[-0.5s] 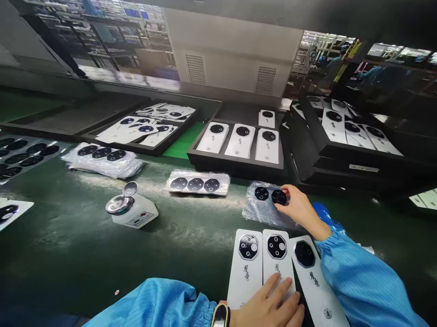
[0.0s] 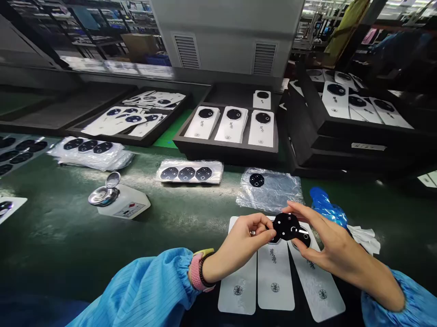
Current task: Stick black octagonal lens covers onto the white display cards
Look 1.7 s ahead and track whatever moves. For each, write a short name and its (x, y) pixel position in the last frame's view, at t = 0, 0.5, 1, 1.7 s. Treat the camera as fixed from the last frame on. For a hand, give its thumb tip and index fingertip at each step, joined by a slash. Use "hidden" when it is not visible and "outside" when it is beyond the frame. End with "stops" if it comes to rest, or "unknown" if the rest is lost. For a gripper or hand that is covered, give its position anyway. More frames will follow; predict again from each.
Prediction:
black octagonal lens cover: (285, 226) (282, 226) (290, 203) (283, 206)
left hand: (278, 229)/(271, 234) (275, 230)/(270, 238) (272, 271)/(276, 258) (269, 265)/(277, 255)
right hand: (297, 233)/(285, 201) (287, 216)/(287, 218) (291, 196)/(292, 198) (287, 202)/(285, 202)

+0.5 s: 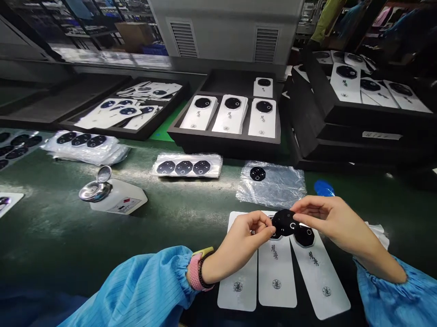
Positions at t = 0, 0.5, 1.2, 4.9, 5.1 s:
black octagonal lens cover: (285, 223) (293, 198) (285, 201) hidden hidden
left hand: (276, 227)/(271, 235) (274, 268)/(277, 254) (270, 262)/(278, 251) (266, 213)/(268, 220) (266, 212)/(268, 220)
right hand: (289, 212)/(290, 214) (295, 190)/(295, 192) (290, 197)/(288, 197) (270, 310)/(293, 310) (272, 318)/(294, 307)

